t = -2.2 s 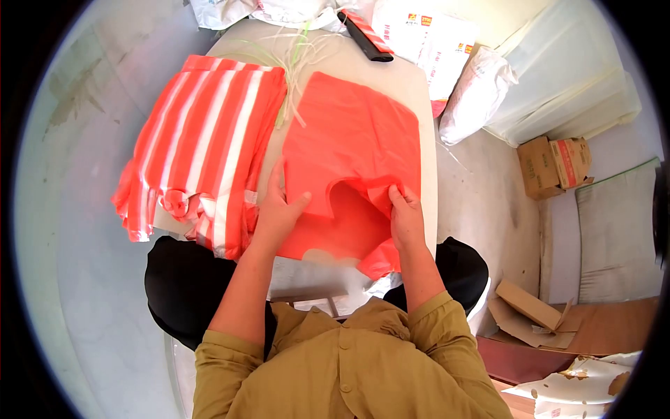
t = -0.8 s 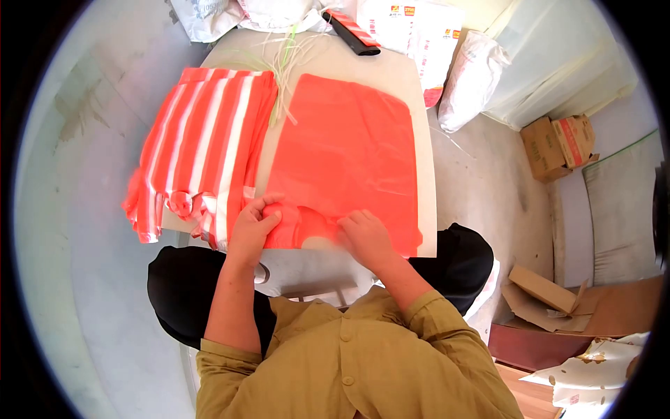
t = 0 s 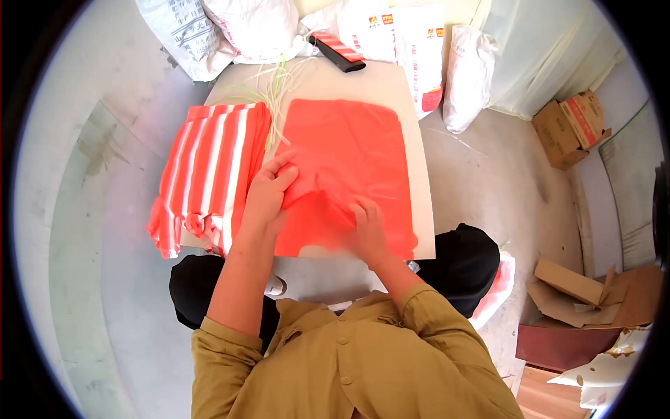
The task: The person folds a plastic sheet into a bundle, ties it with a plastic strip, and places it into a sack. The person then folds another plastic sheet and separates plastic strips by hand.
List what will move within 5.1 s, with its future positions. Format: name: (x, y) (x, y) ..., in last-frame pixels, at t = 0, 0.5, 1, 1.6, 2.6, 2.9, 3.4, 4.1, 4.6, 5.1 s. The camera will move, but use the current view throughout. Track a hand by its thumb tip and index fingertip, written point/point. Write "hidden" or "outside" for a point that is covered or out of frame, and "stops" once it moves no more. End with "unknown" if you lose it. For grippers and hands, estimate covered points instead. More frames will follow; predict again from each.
red plastic bag: (343, 162) (345, 166) (343, 173) (344, 184) (355, 178) (354, 180) (355, 183) (351, 185) (348, 184) (342, 179)
left hand: (293, 168)/(296, 152) (277, 193)/(279, 178) (276, 213)/(278, 200) (284, 272)/(283, 259) (329, 234)/(332, 216) (329, 250)/(331, 222) (329, 263)/(341, 232) (329, 260)/(341, 233) stops
right hand: (352, 222)/(350, 203) (358, 217)/(348, 204) (356, 219)/(347, 208) (356, 258)/(346, 249) (354, 263)/(348, 256) (351, 264)/(344, 256) (424, 266)/(425, 263) (411, 277)/(409, 269) (419, 233)/(419, 227) (353, 216)/(355, 217)

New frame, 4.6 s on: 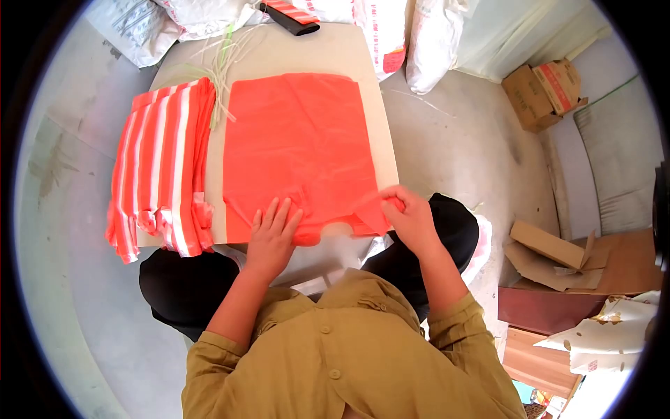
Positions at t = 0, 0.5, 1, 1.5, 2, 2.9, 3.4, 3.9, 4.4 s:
left hand: (289, 242)/(298, 212) (287, 238)/(297, 213) (286, 237)/(300, 214) (287, 238)/(304, 217) (287, 232)/(302, 214) (288, 230)/(301, 213) (289, 238)/(302, 215) (289, 235)/(299, 221) (291, 226)/(295, 216)
right hand: (384, 205)/(384, 198) (308, 191)/(311, 191) (303, 186)/(300, 181) (390, 206)/(387, 200) (376, 201)/(377, 186) (383, 233)/(378, 223) (340, 192)/(335, 190) (324, 204)/(312, 195) (313, 232)/(311, 217)

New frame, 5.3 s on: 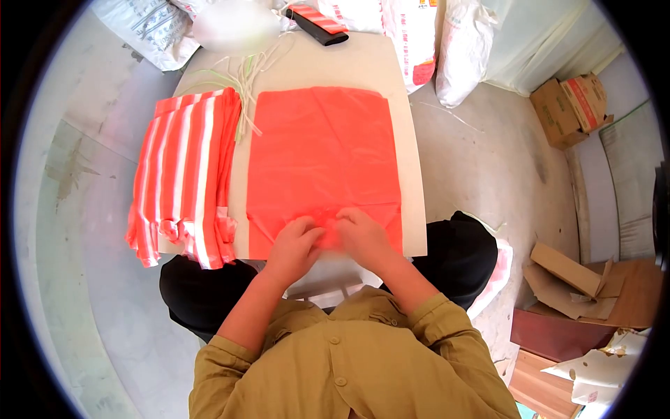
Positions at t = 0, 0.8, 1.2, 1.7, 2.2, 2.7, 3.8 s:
red plastic bag: (323, 162) (326, 158) (326, 163) (326, 180) (322, 168) (323, 167) (329, 175)
left hand: (317, 248)/(322, 231) (312, 237)/(321, 224) (293, 237)/(305, 219) (277, 245)/(271, 235) (270, 227)/(263, 224) (271, 217)/(264, 213) (258, 226)/(252, 226)
right hand: (337, 236)/(337, 227) (343, 239)/(334, 224) (345, 235)/(333, 221) (355, 237)/(354, 236) (347, 195)/(355, 196) (362, 183)/(362, 170) (400, 217)/(402, 209)

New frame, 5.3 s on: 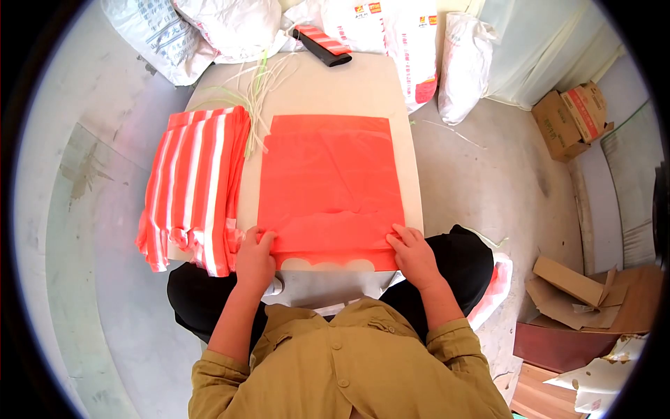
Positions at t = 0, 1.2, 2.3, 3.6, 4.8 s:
left hand: (262, 254)/(272, 236) (266, 245)/(268, 238) (264, 220)/(255, 204) (264, 211)/(261, 202) (258, 218)/(251, 206)
right hand: (400, 249)/(391, 237) (402, 240)/(393, 229) (392, 195)/(399, 183) (406, 223)/(404, 225) (359, 240)/(355, 210)

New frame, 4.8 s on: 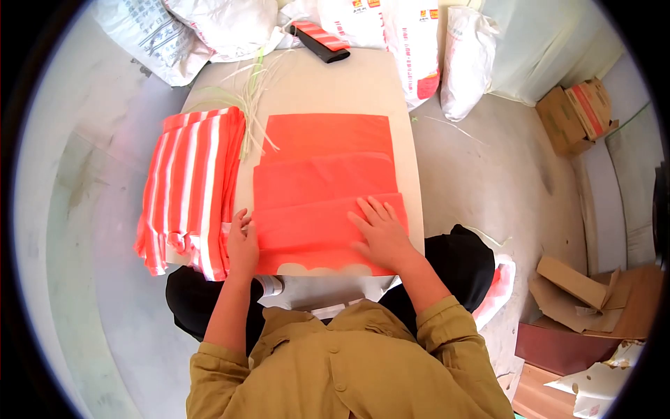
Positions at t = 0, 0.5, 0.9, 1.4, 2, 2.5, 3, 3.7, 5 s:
red plastic bag: (326, 202) (324, 203) (324, 201) (324, 215) (334, 226) stops
left hand: (253, 222)/(246, 209) (265, 251)/(279, 226) (263, 242)/(274, 222) (262, 248)/(265, 240) (270, 224)/(256, 203) (264, 217)/(259, 206) (242, 225)/(252, 230) (256, 236)/(257, 231) (263, 235)/(260, 243)
right hand: (356, 244)/(352, 214) (377, 241)/(361, 213) (383, 235)/(365, 214) (394, 235)/(379, 225) (404, 212)/(410, 195) (419, 222)/(415, 222) (412, 220)/(412, 222) stops

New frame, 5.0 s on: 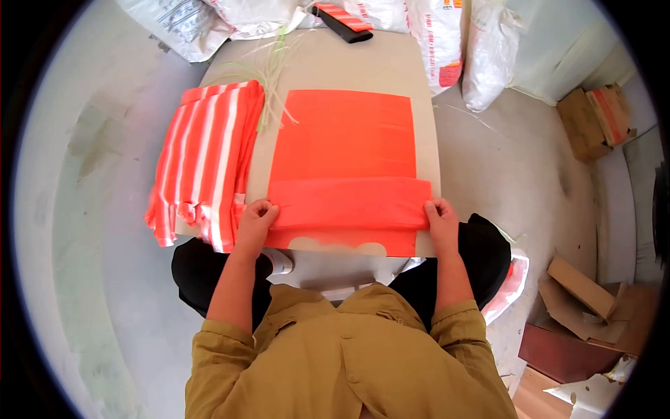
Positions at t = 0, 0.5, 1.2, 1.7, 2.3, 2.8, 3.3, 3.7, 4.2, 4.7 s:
red plastic bag: (351, 204) (352, 203) (351, 205) (352, 202) (352, 203) (350, 204) (354, 205) (359, 205) (363, 203) (364, 200)
left hand: (276, 207)/(273, 216) (274, 204)/(274, 212) (276, 217)/(272, 220) (271, 215)/(269, 218) (273, 221)/(269, 225) (271, 222)/(266, 222) (343, 222)/(348, 185) (339, 233)/(344, 188) (329, 226)/(342, 188) (324, 212)/(338, 190)
right hand: (427, 203)/(426, 208) (428, 200)/(426, 204) (426, 207)/(428, 216) (427, 206)/(430, 214) (424, 219)/(427, 221) (427, 219)/(430, 219) (365, 222)/(369, 188) (395, 232)/(405, 189) (416, 221)/(403, 192) (419, 213)/(408, 194)

